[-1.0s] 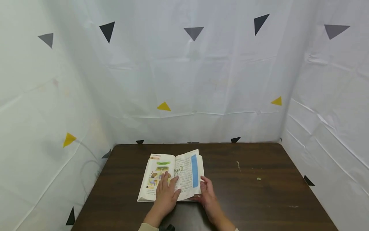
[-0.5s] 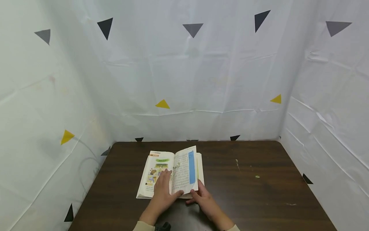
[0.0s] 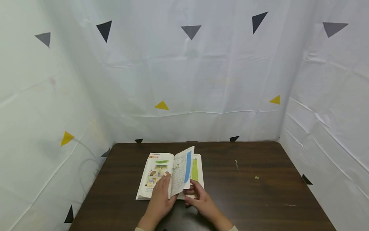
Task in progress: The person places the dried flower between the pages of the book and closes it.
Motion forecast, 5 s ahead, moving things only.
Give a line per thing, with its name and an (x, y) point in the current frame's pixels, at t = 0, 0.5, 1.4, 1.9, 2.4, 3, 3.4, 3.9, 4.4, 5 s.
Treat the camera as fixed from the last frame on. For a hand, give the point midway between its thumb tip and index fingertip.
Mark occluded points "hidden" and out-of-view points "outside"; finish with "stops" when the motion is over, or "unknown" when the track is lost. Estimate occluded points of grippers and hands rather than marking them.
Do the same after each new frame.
dried flower with thin stem: (237, 165) (237, 165) (237, 165) (237, 165) (237, 165) (237, 165) (237, 165) (237, 171) (235, 173) (219, 169)
left hand: (175, 181) (160, 175) (189, 190) stops
right hand: (187, 185) (187, 185) (187, 188) (187, 189) (193, 189) (236, 171) (236, 171) (237, 175) (239, 178) (221, 176)

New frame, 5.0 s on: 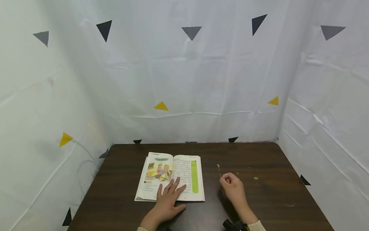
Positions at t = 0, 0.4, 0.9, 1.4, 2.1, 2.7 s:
illustrated textbook: (171, 177) (171, 177) (171, 177) (171, 177) (171, 177) (181, 176)
dried flower with thin stem: (219, 170) (198, 169) (181, 168) (174, 172) (173, 172) hidden
left hand: (187, 192) (187, 192) (182, 187) (154, 187) (146, 187) (158, 171)
right hand: (221, 177) (200, 175) (183, 172) (178, 174) (178, 172) (184, 165)

